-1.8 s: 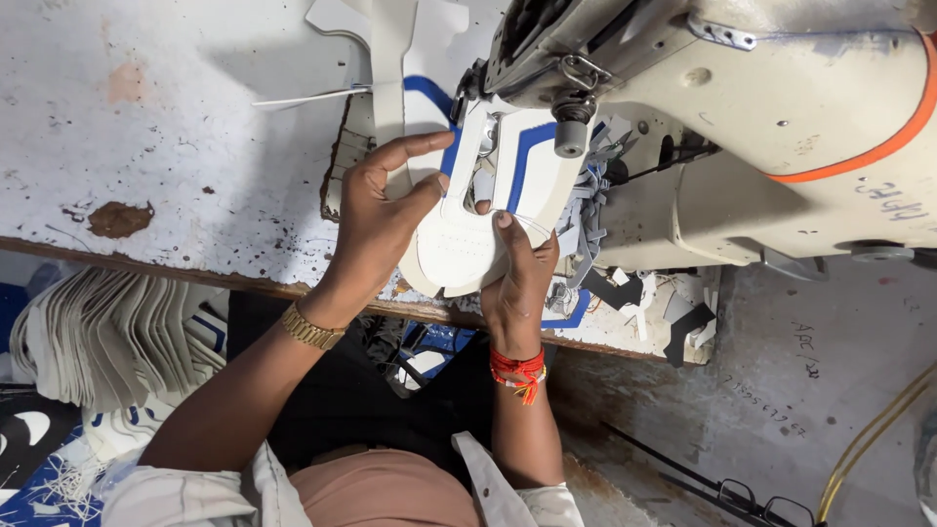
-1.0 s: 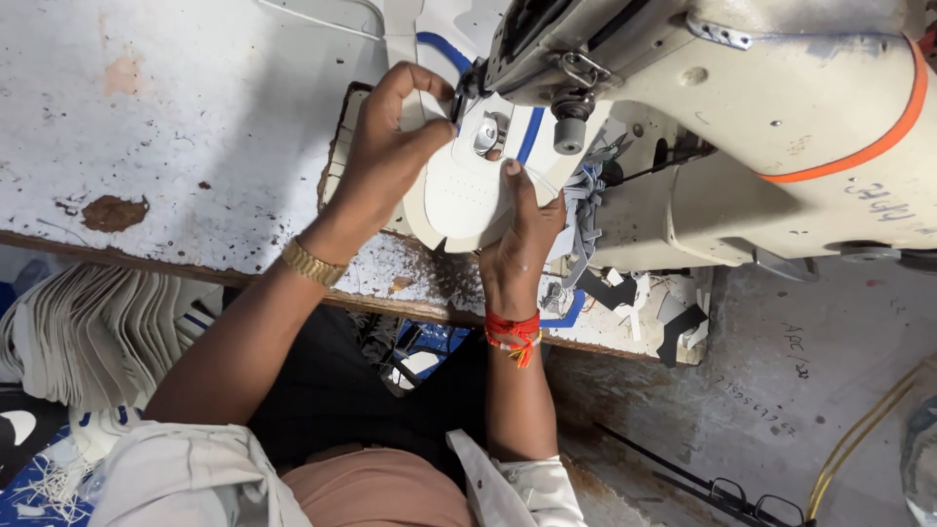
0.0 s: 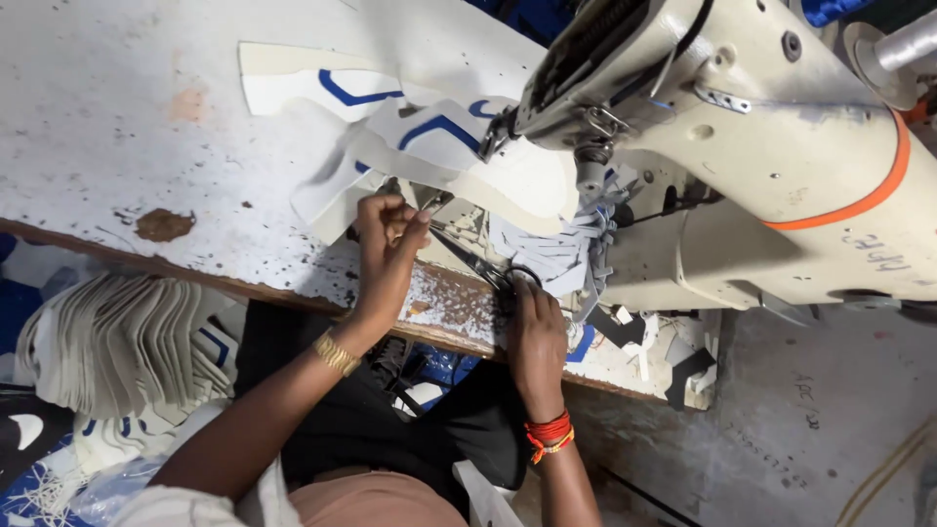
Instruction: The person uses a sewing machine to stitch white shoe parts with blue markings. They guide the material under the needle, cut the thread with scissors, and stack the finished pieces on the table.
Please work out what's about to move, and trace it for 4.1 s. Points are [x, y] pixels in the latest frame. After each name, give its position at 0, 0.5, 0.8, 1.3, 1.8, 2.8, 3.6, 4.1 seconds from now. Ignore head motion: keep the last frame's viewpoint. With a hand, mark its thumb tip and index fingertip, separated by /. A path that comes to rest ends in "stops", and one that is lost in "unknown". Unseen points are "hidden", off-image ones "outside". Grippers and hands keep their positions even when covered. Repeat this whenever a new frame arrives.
white shoe upper with blue markings: [454, 161] [454, 161] [454, 161] [454, 161] [454, 161] [459, 190] [485, 196] [493, 179]
white shoe upper with blue markings: [322, 85] [323, 79] [311, 106] [312, 93] outside hidden hidden hidden
black-handled scissors: [490, 271] [451, 303] [426, 287] [411, 254] [464, 297] hidden hidden hidden
left hand: [418, 213]/[399, 194] [415, 127]/[384, 107] [395, 166]/[386, 151] [380, 155]/[382, 153] [308, 106]/[262, 67] [479, 151]/[482, 136] [471, 171]/[467, 131] [473, 163]/[466, 115]
right hand: [521, 312]/[523, 272] [476, 361]/[476, 321] [444, 338]/[444, 279] [413, 296]/[423, 239] [461, 347]/[477, 298] [514, 220]/[515, 161] [498, 208]/[499, 163] [509, 185]/[508, 137]

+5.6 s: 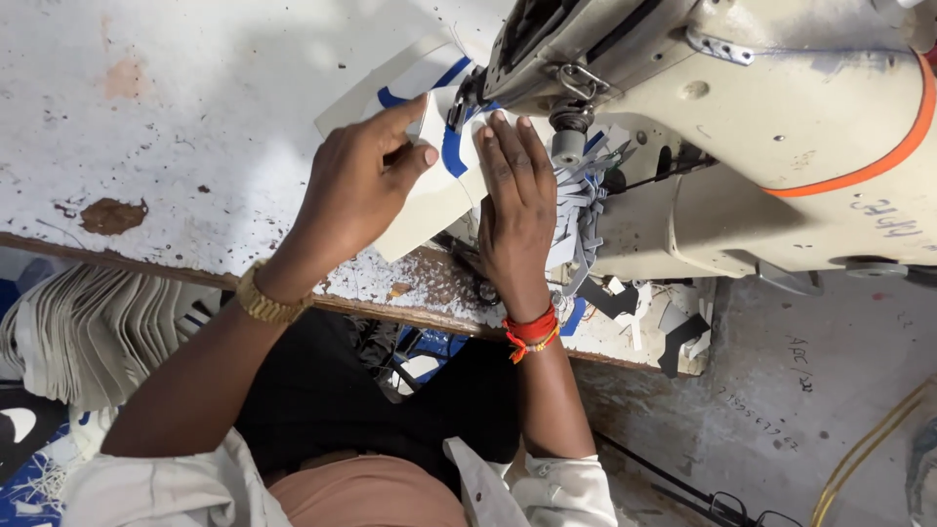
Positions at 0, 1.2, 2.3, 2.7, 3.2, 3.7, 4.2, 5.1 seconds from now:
white shoe upper with blue markings: [436, 161] [434, 107] [471, 118] [524, 127] [524, 127] [526, 118] [463, 78] [418, 50]
stack of white shoe uppers: [76, 334] [76, 334] [76, 334] [76, 334] [76, 334] [76, 334] [76, 334] [23, 397]
left hand: [437, 148]/[422, 95] [460, 70]/[488, 55] [336, 208]/[318, 177] [340, 216]/[323, 187] [344, 213]/[324, 184] [344, 212]/[321, 185] [335, 214]/[309, 179] [165, 347]/[99, 348]
right hand: [501, 185]/[484, 122] [502, 190]/[511, 115] [567, 137]/[571, 136] [570, 137]/[572, 136] [566, 144]/[560, 129] [579, 123]/[554, 110] [537, 129]/[521, 117] [163, 317]/[127, 270]

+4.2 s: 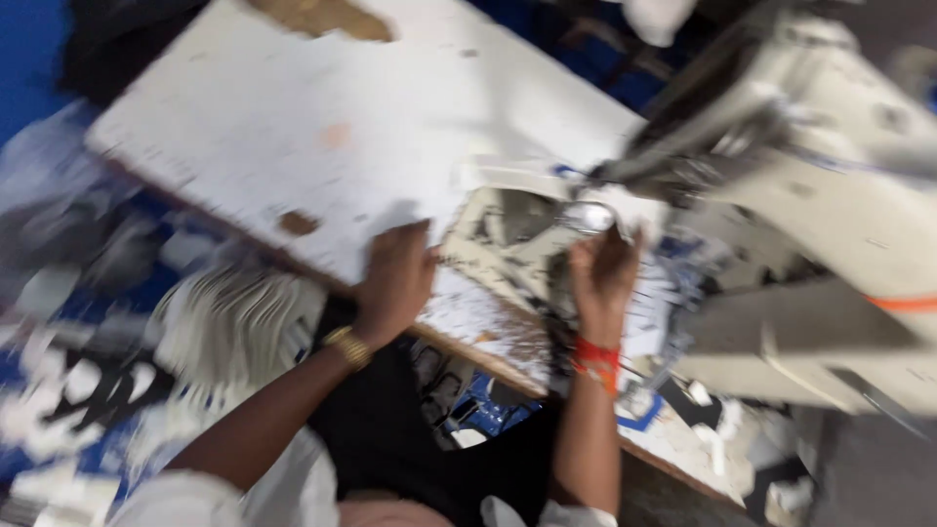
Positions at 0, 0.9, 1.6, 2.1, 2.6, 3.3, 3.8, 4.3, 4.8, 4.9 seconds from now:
white shoe upper with blue markings: [564, 187] [531, 160] stops
stack of white shoe uppers: [212, 329] [110, 340] [178, 338] [177, 326] [141, 300] [23, 285] [221, 111] [272, 169] [243, 174] [245, 173]
left hand: [436, 257]/[428, 225] [249, 335]/[205, 318] [208, 322]/[188, 298] [186, 297]/[163, 283] [172, 302]/[137, 294] [38, 308]/[7, 304] [194, 161]/[195, 111] [256, 239]/[239, 191] [244, 203]/[185, 193] [247, 198]/[189, 178]
right hand: [617, 238]/[605, 226] [286, 293]/[280, 250] [201, 252]/[184, 190] [214, 248]/[196, 183] [216, 246]/[196, 184] [240, 236]/[219, 176] [305, 345]/[283, 300] [405, 191]/[432, 158] [322, 186]/[347, 145] [318, 201]/[349, 154]

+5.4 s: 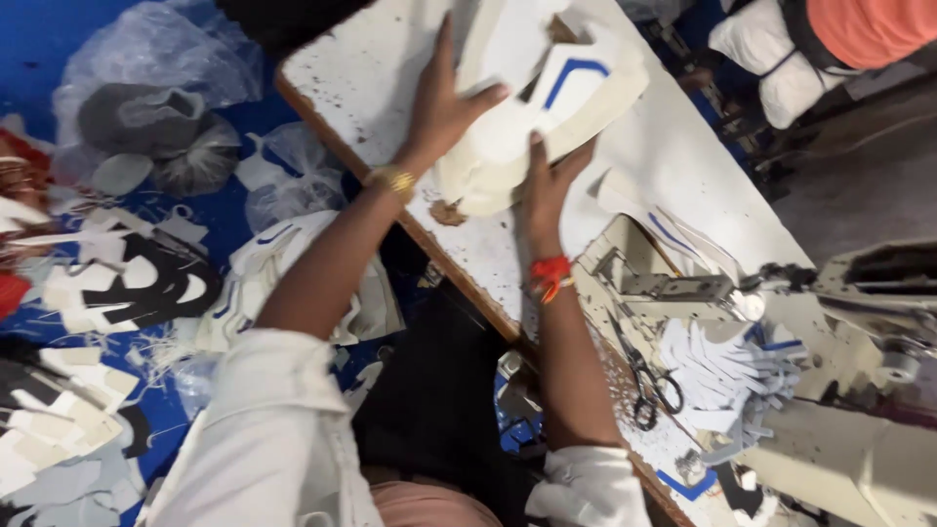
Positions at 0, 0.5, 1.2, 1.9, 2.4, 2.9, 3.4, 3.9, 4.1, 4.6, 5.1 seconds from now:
stack of white shoe uppers: [263, 271] [241, 275] [275, 300] [274, 295] [200, 262] [134, 335] [180, 364] [255, 323] [255, 325] [240, 318] [237, 339]
left hand: [501, 95]/[447, 21] [280, 235]/[229, 218] [301, 299]/[272, 256] [276, 279]/[265, 254] [201, 273]/[163, 256] [148, 357]/[84, 330] [185, 367]/[133, 345] [308, 277]/[251, 271] [309, 278]/[260, 259] [247, 299]/[210, 268] [242, 322]/[173, 314]
right hand: [534, 137]/[596, 126] [412, 262]/[427, 197] [414, 309]/[399, 245] [424, 306]/[418, 252] [429, 297]/[419, 235] [434, 298]/[421, 234] [436, 294]/[426, 234] [437, 290]/[428, 232] [437, 288]/[428, 231] [436, 290]/[431, 235] [445, 291]/[438, 239]

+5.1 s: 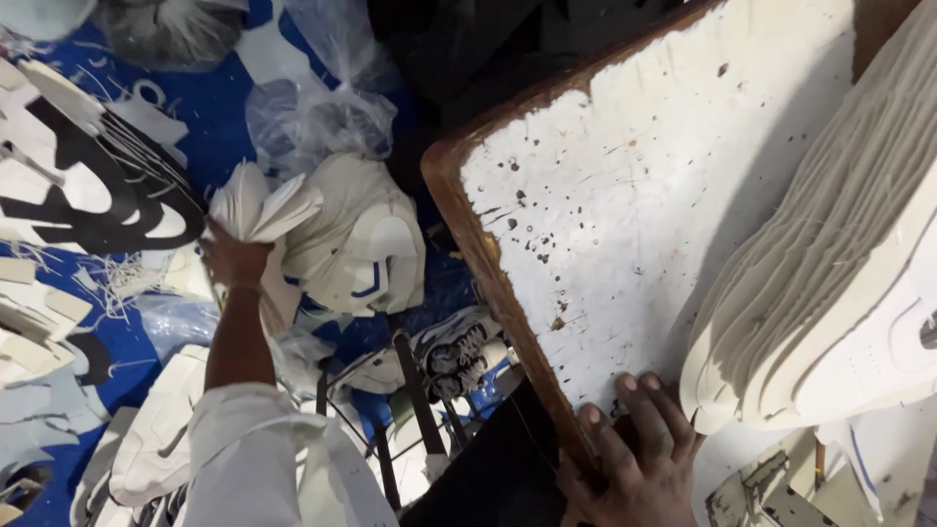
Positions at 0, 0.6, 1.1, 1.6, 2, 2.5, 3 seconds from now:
stack of white shoe uppers: [263, 234] [275, 287] [381, 478] outside outside outside outside
left hand: [278, 244]/[202, 217] [268, 286]/[235, 262] outside/[318, 453] outside outside outside/[798, 523] outside
right hand: [566, 450]/[593, 409] [570, 452]/[596, 394] [599, 509]/[642, 440] outside outside outside outside

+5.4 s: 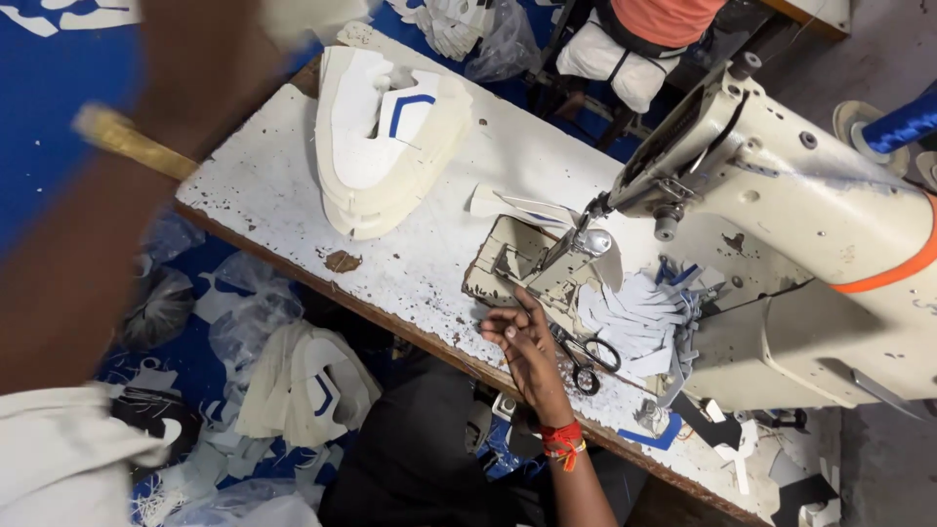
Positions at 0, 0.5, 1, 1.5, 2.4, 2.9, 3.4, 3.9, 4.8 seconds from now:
stack of white shoe uppers: [300, 18] [364, 102] [375, 108] [373, 127] [417, 123] [401, 97] [394, 107] stops
left hand: [283, 60]/outside [361, 185]/[374, 140] [404, 229]/[418, 180] [335, 123]/[294, 107] [373, 123]/[334, 92] [374, 106]/[318, 68] [428, 290]/[424, 244] [531, 521]/outside outside/[559, 482]
right hand: [510, 328]/[514, 288] [501, 340]/[498, 315] [414, 136]/[471, 114] [399, 151]/[470, 117] [457, 147]/[510, 149] [448, 152]/[471, 142] [447, 349]/[435, 344] [809, 475]/[787, 447] [543, 497]/[519, 515]

